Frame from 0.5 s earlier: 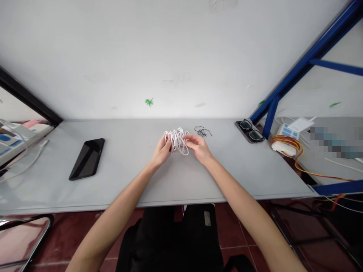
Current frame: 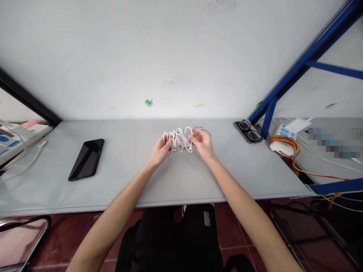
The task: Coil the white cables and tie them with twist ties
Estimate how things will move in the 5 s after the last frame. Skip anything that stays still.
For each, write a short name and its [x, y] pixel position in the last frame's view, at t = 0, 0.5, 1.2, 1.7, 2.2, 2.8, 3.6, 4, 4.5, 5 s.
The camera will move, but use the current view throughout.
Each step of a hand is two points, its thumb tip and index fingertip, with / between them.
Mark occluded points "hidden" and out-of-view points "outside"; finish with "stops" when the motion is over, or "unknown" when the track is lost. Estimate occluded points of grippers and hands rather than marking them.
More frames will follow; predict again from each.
white USB cable: [183, 141] [184, 140] [189, 141] [190, 142] [191, 144] [188, 147] [189, 145] [187, 148] [188, 143] [188, 143]
left hand: [174, 136]/[171, 145] [165, 133]/[169, 136] [148, 128]/[160, 135] [147, 127]/[148, 134] [139, 125]/[139, 133] [142, 128]/[145, 133] [134, 127]/[134, 133] [137, 127]/[138, 130] [117, 120]/[119, 125] [112, 120]/[115, 124]
right hand: [189, 136]/[191, 131] [200, 128]/[202, 132] [218, 121]/[216, 127] [228, 119]/[225, 127] [237, 120]/[231, 132] [226, 122]/[226, 131] [229, 120]/[228, 131] [224, 123]/[223, 131] [240, 118]/[235, 128] [244, 119]/[237, 125]

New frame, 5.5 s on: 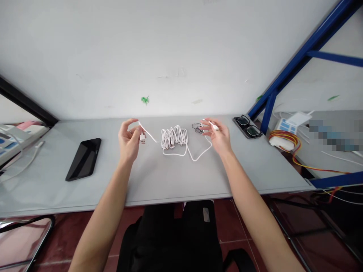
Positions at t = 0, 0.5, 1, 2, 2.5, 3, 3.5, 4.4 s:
left hand: [142, 127]/[139, 121] [153, 133]/[155, 134] [160, 135]/[160, 134] [168, 135]/[166, 142] [169, 136]/[166, 143] [167, 133]/[165, 136] [155, 129]/[158, 131] [160, 133]/[159, 135]
right hand: [210, 122]/[205, 121] [194, 128]/[192, 132] [191, 129]/[190, 132] [191, 128]/[190, 131] [190, 129]/[190, 133] [196, 126]/[196, 129] [212, 123]/[198, 125] [193, 133]/[193, 128]

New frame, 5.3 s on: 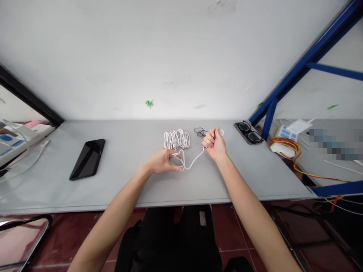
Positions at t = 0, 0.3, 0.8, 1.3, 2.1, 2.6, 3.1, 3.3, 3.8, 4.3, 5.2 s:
white USB cable: [187, 164] [187, 164] [183, 151] [190, 145] [188, 141] [191, 145] [182, 144] [181, 150] [192, 147] [185, 149] [186, 143]
left hand: [182, 172]/[181, 162] [180, 168]/[180, 166] [179, 153]/[170, 154] [174, 145]/[168, 150] [179, 146]/[169, 153] [175, 143]/[174, 146] [164, 134]/[171, 140] [165, 135]/[172, 141] [167, 136]/[174, 136] [179, 147]/[178, 156] [186, 153]/[187, 152]
right hand: [219, 122]/[214, 137] [218, 123]/[212, 135] [185, 159]/[188, 155] [195, 137]/[206, 145] [186, 145]/[190, 143] [199, 136]/[199, 140] [183, 146]/[186, 144] [185, 146]/[194, 150] [190, 143]/[193, 144] [183, 139]/[181, 141] [180, 142]/[183, 140]

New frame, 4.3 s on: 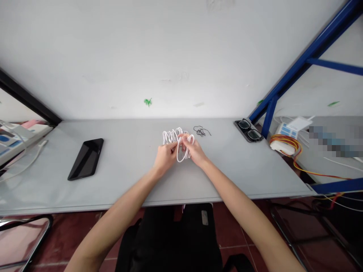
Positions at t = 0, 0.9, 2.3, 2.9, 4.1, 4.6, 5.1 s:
white USB cable: [184, 147] [186, 142] [181, 150] [179, 150] [175, 142] stops
black twist tie: hidden hidden [206, 131] [201, 131] [199, 131] [195, 127] [181, 137]
bunch of black twist ties: [201, 131] [201, 131] [201, 131] [197, 132] stops
left hand: [179, 146]/[177, 154] [185, 152]/[186, 151] [181, 152]/[175, 157] [180, 152]/[173, 156] [177, 146]/[170, 150] [177, 146]/[169, 150] [180, 145]/[172, 150]
right hand: [182, 137]/[180, 139] [179, 140]/[182, 139] [209, 133]/[210, 133] [204, 132]/[204, 134] [201, 132]/[201, 135] [198, 130]/[197, 134] [184, 140]/[181, 143]

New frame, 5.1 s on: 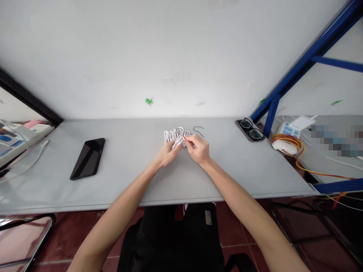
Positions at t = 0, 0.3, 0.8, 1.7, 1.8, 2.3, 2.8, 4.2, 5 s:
black twist tie: [183, 137] [180, 139] [176, 142] [172, 145] [172, 145] [174, 147] [178, 144] stops
left hand: [181, 144]/[173, 150] [179, 145]/[176, 151] [170, 133]/[177, 150] [170, 137]/[175, 146] [171, 139]/[174, 147] [174, 138]/[173, 148] stops
right hand: [185, 139]/[183, 143] [184, 141]/[179, 144] [183, 144]/[182, 151] [174, 149]/[177, 149] [174, 150]/[176, 141] [178, 147]/[176, 149] [181, 145]/[183, 150] [180, 147]/[183, 153] [180, 143]/[183, 149]

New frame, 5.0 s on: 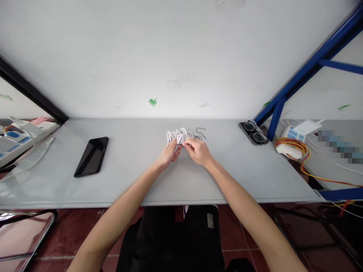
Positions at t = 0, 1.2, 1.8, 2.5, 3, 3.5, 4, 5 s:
white USB cable: [179, 142] [185, 142] [181, 142] [198, 136] [204, 152] [208, 151] hidden hidden
black twist tie: [180, 146] [185, 146] [181, 145] [199, 135] [204, 148] [207, 148] hidden hidden
left hand: [177, 136]/[178, 150] [183, 141]/[179, 151] [179, 139]/[181, 153] [182, 142]/[185, 149] [171, 140]/[174, 146] [172, 142]/[174, 147] stops
right hand: [183, 144]/[186, 150] [185, 143]/[188, 151] [185, 143]/[189, 151] [202, 129]/[202, 135] [203, 145]/[202, 143] [205, 143]/[203, 140] [189, 148]/[188, 142] [191, 143]/[193, 145]

